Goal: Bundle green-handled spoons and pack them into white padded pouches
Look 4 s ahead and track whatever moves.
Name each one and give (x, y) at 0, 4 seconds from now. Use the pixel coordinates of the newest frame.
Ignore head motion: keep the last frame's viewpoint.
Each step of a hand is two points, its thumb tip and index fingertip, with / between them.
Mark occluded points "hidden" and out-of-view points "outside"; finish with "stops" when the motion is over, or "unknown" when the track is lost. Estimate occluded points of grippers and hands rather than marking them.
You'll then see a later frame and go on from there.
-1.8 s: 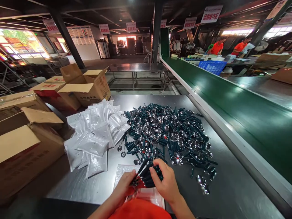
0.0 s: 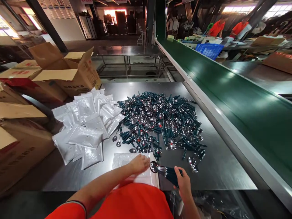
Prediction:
white padded pouch: (133, 168) (141, 169)
left hand: (148, 167)/(150, 166) (132, 150)/(133, 161)
right hand: (175, 165)/(175, 168) (184, 161)/(178, 156)

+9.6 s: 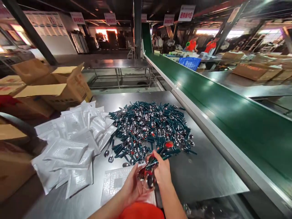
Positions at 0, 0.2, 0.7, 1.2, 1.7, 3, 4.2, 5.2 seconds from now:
bundle of green-handled spoons: (153, 165) (150, 166) (146, 166) (147, 168) (146, 169) (142, 172) (132, 163) (133, 165)
left hand: (139, 163)/(147, 166) (138, 160)/(146, 163) (135, 157)/(143, 159) (134, 159)/(142, 162) (136, 162)/(141, 159) (131, 162)/(134, 169) (123, 159)/(129, 161) (125, 162)/(131, 167)
right hand: (153, 151)/(155, 152) (150, 153)/(152, 153) (147, 158)/(147, 155) (149, 160)/(148, 153) (151, 159)/(153, 156) (156, 155)/(153, 155) (128, 177)/(130, 180) (163, 158)/(166, 156)

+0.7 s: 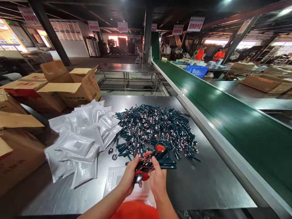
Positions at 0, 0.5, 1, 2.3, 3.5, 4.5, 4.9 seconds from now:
bundle of green-handled spoons: (151, 164) (151, 166) (150, 166) (146, 169) (137, 161) (137, 163) (135, 157)
left hand: (140, 154)/(147, 157) (140, 156)/(146, 161) (141, 159)/(145, 157) (136, 159)/(138, 166) (128, 156)/(134, 159) (130, 159)/(135, 165) (128, 153)/(132, 156)
right hand: (152, 156)/(152, 154) (154, 157)/(153, 152) (156, 157)/(157, 155) (161, 154)/(157, 155) (132, 174)/(134, 176) (167, 158)/(170, 156) (167, 161)/(170, 165)

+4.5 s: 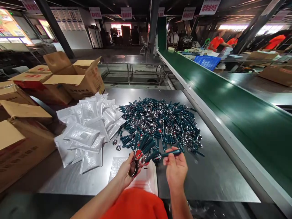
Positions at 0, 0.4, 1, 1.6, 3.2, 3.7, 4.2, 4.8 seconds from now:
bundle of green-handled spoons: (141, 155) (139, 149) (149, 161) (151, 164) (132, 149) (134, 146) (138, 154) (141, 156)
left hand: (134, 151)/(139, 156) (132, 145)/(136, 148) (146, 155)/(148, 162) (142, 158)/(148, 171) (132, 151)/(131, 155) (128, 146)/(132, 150) (133, 149)/(138, 156) (134, 149)/(138, 156)
right hand: (172, 151)/(174, 150) (172, 154)/(174, 158) (162, 152)/(164, 140) (159, 156)/(163, 145) unknown

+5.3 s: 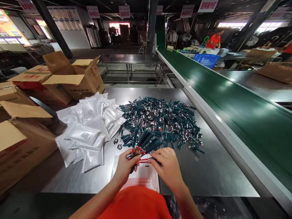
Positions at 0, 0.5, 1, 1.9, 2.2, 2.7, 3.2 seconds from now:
bundle of green-handled spoons: (142, 152) (142, 153) (141, 149) (143, 159) (143, 159) (144, 159) (147, 162)
left hand: (142, 155)/(139, 154) (142, 156)/(139, 156) (137, 149)/(137, 149) (137, 153)/(138, 161) (138, 154)/(139, 162) (139, 156)/(141, 163) (142, 159)/(143, 167)
right hand: (151, 156)/(150, 157) (158, 155)/(155, 160) (193, 173)/(192, 170) (161, 154)/(157, 153) (163, 159)/(161, 160) (161, 154)/(158, 150) (159, 154)/(157, 147)

